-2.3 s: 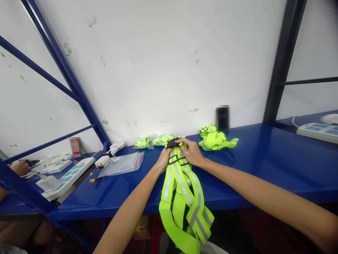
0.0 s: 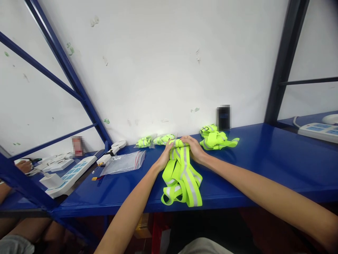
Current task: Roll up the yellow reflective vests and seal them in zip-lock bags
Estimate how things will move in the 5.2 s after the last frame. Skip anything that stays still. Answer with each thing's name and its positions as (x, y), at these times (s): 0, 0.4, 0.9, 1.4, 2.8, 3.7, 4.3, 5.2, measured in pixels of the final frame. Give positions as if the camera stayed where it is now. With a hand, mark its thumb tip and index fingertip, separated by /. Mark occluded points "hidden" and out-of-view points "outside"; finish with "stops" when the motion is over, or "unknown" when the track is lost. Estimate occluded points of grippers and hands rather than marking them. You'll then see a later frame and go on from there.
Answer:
yellow reflective strap vest: (181, 173) (180, 171) (177, 161) (177, 158) (178, 151) (175, 146) (181, 139) (183, 151)
left hand: (172, 142)/(174, 138) (177, 148)/(176, 141) (175, 150)/(172, 140) (166, 145)/(166, 135) unknown
right hand: (183, 140)/(183, 140) (184, 145)/(184, 131) (182, 137)/(178, 140) (179, 149)/(177, 139) (180, 145)/(177, 140) (177, 153)/(175, 135) (182, 141)/(183, 128) (182, 151)/(180, 139)

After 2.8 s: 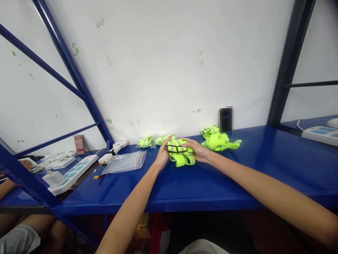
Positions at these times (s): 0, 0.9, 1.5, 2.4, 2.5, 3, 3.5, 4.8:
yellow reflective strap vest: (180, 152) (177, 146) (183, 140) (185, 151) (184, 151) (181, 150) (182, 151) (187, 141)
clear zip-lock bag: (125, 162) (125, 162) (125, 162) (125, 162) (125, 162) (125, 162) (125, 162) (163, 141)
right hand: (182, 145)/(179, 140) (179, 153)/(177, 135) (184, 141)/(185, 129) (184, 151)/(182, 140) (184, 153)/(181, 141) (179, 155)/(178, 144) (179, 148)/(181, 145) (187, 135)/(190, 135)

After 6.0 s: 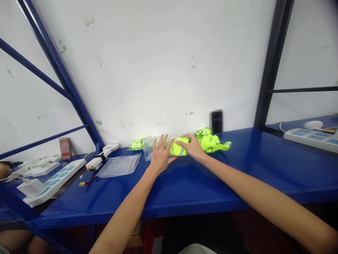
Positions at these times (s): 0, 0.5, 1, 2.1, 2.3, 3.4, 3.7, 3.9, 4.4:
yellow reflective strap vest: (178, 147) (177, 149) (177, 152) (171, 150) (169, 149) (162, 153) (159, 154) (157, 157) (164, 160)
clear zip-lock bag: (155, 148) (155, 149) (155, 152) (154, 149) (152, 149) (161, 152) (162, 154) (161, 157) (166, 159)
left hand: (177, 156)/(174, 140) (174, 157)/(173, 139) (177, 160)/(175, 141) (174, 162)/(170, 138) (171, 161)/(167, 139) (176, 160)/(177, 146) (179, 162)/(181, 148) (181, 165)/(184, 150) (178, 155)/(172, 140)
right hand: (176, 142)/(180, 139) (174, 146)/(178, 141) (173, 146)/(178, 145) (173, 152)/(171, 147) (172, 155)/(169, 146) (175, 157)/(171, 154) (178, 160)/(174, 159) (179, 160)/(176, 160) (170, 158)/(172, 162)

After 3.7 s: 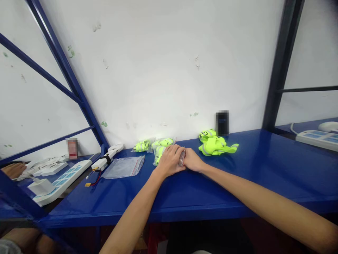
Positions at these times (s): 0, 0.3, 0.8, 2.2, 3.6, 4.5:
yellow reflective strap vest: (164, 156) (161, 159) (168, 162) (163, 164) (163, 165) (164, 167)
clear zip-lock bag: (167, 156) (166, 159) (171, 161) (167, 162) stops
left hand: (183, 165)/(186, 150) (186, 167)/(189, 152) (184, 157)/(177, 142) (172, 144)/(172, 147) (175, 147)/(172, 152) (176, 153)/(175, 154)
right hand: (182, 162)/(179, 161) (183, 162)/(181, 163) (175, 160)/(177, 164) (175, 155)/(179, 157) stops

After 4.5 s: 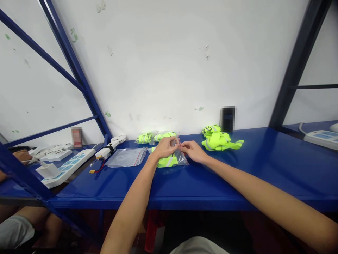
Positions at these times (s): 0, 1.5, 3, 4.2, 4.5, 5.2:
left hand: (179, 146)/(178, 147) (178, 142)/(178, 146) (176, 140)/(175, 144) stops
right hand: (179, 148)/(180, 152) (178, 145)/(179, 149) (178, 150)/(179, 152) (182, 159)/(184, 160) (183, 163)/(182, 159) (179, 152)/(182, 155)

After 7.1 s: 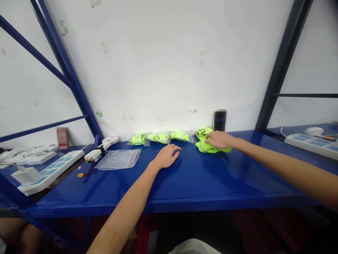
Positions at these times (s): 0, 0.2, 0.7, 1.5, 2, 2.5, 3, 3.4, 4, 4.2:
yellow reflective strap vest: (213, 145) (196, 158) (182, 152) (183, 173) (170, 176) (170, 180) (176, 179) (174, 180) (169, 178) (168, 182)
left hand: (179, 152)/(182, 150) (189, 166)/(190, 148) (171, 142)/(176, 143) (171, 150)/(171, 132) (172, 142)/(168, 138) (167, 137)/(171, 141) (175, 147)/(171, 136) (171, 141)/(173, 142) unknown
right hand: (205, 142)/(206, 141) (201, 155)/(192, 150) (182, 155)/(178, 134) (188, 140)/(189, 144) (187, 136)/(189, 144) (184, 149)/(178, 138) (187, 138)/(183, 138) (182, 145)/(180, 145) (176, 141)/(175, 136) (174, 143)/(174, 139)

